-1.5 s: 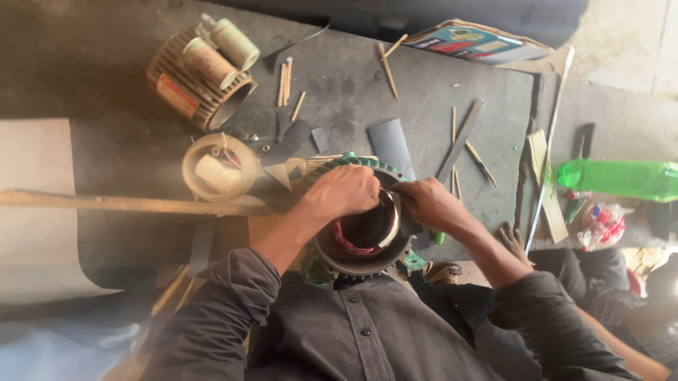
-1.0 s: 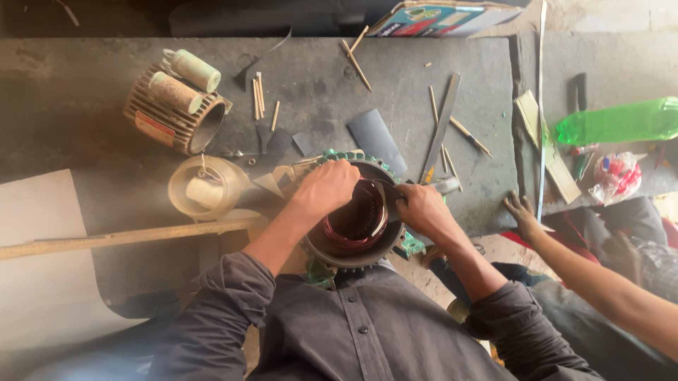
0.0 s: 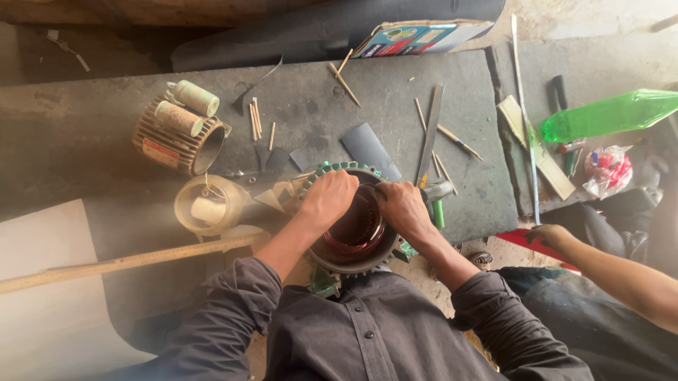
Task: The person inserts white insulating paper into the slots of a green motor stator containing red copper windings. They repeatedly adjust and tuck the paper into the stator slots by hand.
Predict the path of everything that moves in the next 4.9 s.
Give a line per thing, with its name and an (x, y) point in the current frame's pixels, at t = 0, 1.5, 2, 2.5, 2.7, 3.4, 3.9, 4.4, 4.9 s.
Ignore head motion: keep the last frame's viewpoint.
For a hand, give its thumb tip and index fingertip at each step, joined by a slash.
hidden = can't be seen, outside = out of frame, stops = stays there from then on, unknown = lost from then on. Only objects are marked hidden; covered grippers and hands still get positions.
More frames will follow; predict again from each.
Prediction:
white insulating paper: hidden hidden (372, 196) (368, 237) (371, 230) hidden hidden hidden (373, 229)
left hand: (351, 181)/(348, 187) (353, 181)/(348, 186) (357, 177)/(353, 183) (367, 184)/(366, 188) (370, 194)/(371, 198) (385, 209)/(387, 208) (381, 207)/(381, 204) (378, 195)/(372, 196) (363, 186)/(367, 179)
right hand: (376, 187)/(377, 189) (377, 198)/(383, 202) (379, 211)/(378, 212) (367, 191)/(366, 192) (371, 193)/(370, 193) (369, 193)/(369, 197) (364, 213)/(365, 217) (374, 213)/(371, 216) (380, 204)/(384, 205)

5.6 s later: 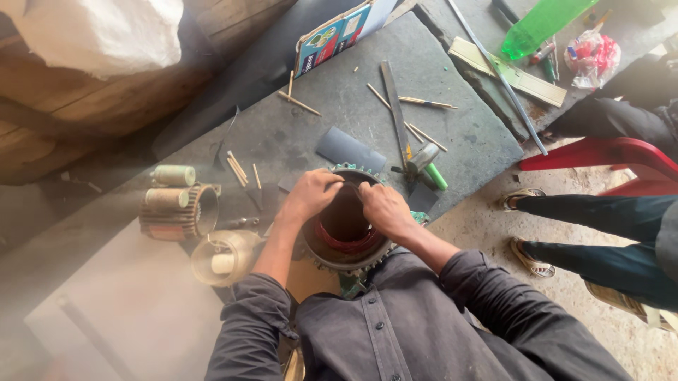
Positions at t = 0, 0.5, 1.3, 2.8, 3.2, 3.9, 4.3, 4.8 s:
white insulating paper: (368, 206) (365, 199) (366, 198) (363, 194) stops
left hand: (345, 180)/(346, 174) (337, 190)/(340, 182) (323, 206)/(328, 197) (327, 187)/(325, 195) (328, 191)/(325, 196) (330, 185)/(332, 190) (334, 180)/(332, 185) (340, 185)/(351, 177)
right hand: (363, 192)/(365, 194) (372, 204)/(373, 209) (371, 204)/(372, 201) (370, 192)/(373, 195) (368, 195)/(370, 197) (371, 201)/(373, 200) (370, 198)/(373, 200) (366, 183)/(366, 186)

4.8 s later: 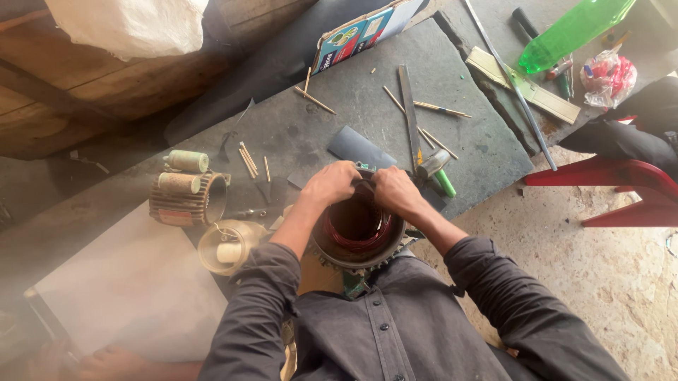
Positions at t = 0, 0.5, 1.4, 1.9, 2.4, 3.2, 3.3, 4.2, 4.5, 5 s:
white insulating paper: (372, 195) (375, 198) (358, 186) (363, 188) (360, 187) (366, 189) (367, 189) (369, 192) (366, 193) (358, 188)
left hand: (352, 184)/(363, 178) (358, 183)/(362, 182) (343, 185)/(342, 188) (339, 188)/(340, 186) (332, 199)/(332, 199) (342, 191)/(338, 195) (347, 192)/(339, 194) (348, 188)/(348, 192) (352, 185)/(349, 188) (348, 188)/(344, 193)
right hand: (377, 185)/(377, 187) (379, 196)/(382, 202) (371, 184)/(366, 185) (385, 197)/(381, 194) (379, 198)/(380, 201) (385, 203)/(386, 205) (384, 201)/(383, 202) (381, 200)/(382, 202) (380, 201)/(378, 205) (367, 189)/(370, 191)

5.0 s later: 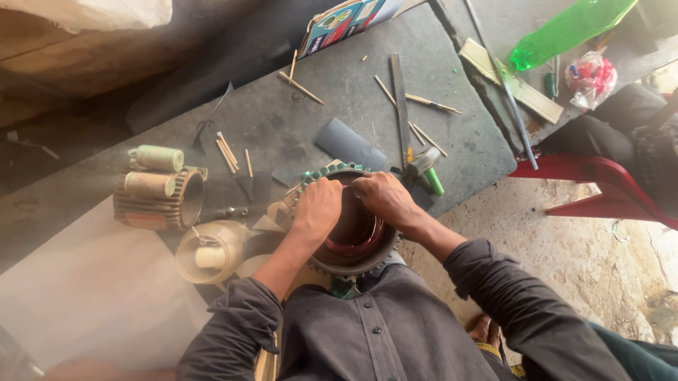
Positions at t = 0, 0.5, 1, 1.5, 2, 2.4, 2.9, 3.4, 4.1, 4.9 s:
left hand: (337, 188)/(333, 191) (325, 194)/(322, 201) (334, 190)/(337, 188) (334, 190)/(337, 189) (338, 186)/(338, 183) (331, 187)/(334, 187) (336, 189)/(336, 182) (251, 251)/(248, 243) (312, 258)/(310, 251) (333, 178)/(335, 180)
right hand: (359, 189)/(361, 191) (361, 188)/(357, 191) (365, 190)/(365, 191) (370, 192)/(373, 198) (370, 202)/(370, 205) (369, 205)/(369, 202) (369, 203)/(369, 201) (369, 197)/(379, 202) (368, 203)/(370, 206) (365, 185)/(366, 175)

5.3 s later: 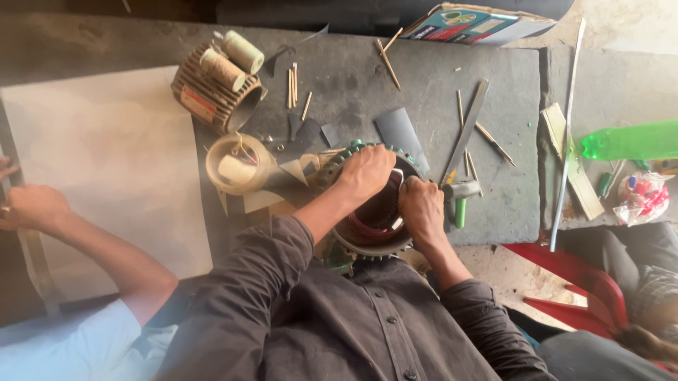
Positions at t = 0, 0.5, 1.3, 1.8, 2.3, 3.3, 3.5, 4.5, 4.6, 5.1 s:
white insulating paper: (399, 176) (392, 170) (387, 170) (387, 170) (392, 174) (475, 190) (473, 212) stops
left hand: (387, 158)/(384, 163) (380, 163)/(375, 166) (380, 168)/(375, 168) (381, 161)/(381, 163) (383, 164)/(388, 164) (375, 173)/(382, 163) (386, 175)/(390, 171) (377, 175)/(368, 171) (394, 176)/(389, 169) (400, 186)/(401, 184)
right hand: (404, 179)/(407, 190) (407, 182)/(408, 189) (402, 184)/(404, 186) (402, 181)/(410, 194) (403, 188)/(409, 198) (458, 188)/(464, 210) (403, 187)/(409, 183) (402, 186)/(400, 182) (404, 193)/(402, 192) (402, 202)/(399, 201)

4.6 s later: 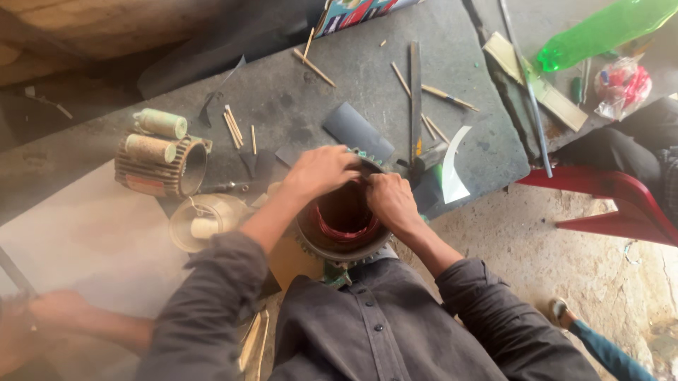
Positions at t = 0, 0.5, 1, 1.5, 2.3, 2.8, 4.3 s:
left hand: (354, 173)/(348, 167) (364, 179)/(365, 176) (325, 187)/(323, 190) (336, 186)/(330, 181) (400, 204)/(396, 204) unknown
right hand: (371, 184)/(370, 183) (374, 192)/(372, 192) (365, 175)/(357, 171) (363, 182)/(359, 173) (368, 195)/(362, 193) (377, 200)/(372, 196) (389, 288)/(393, 297)

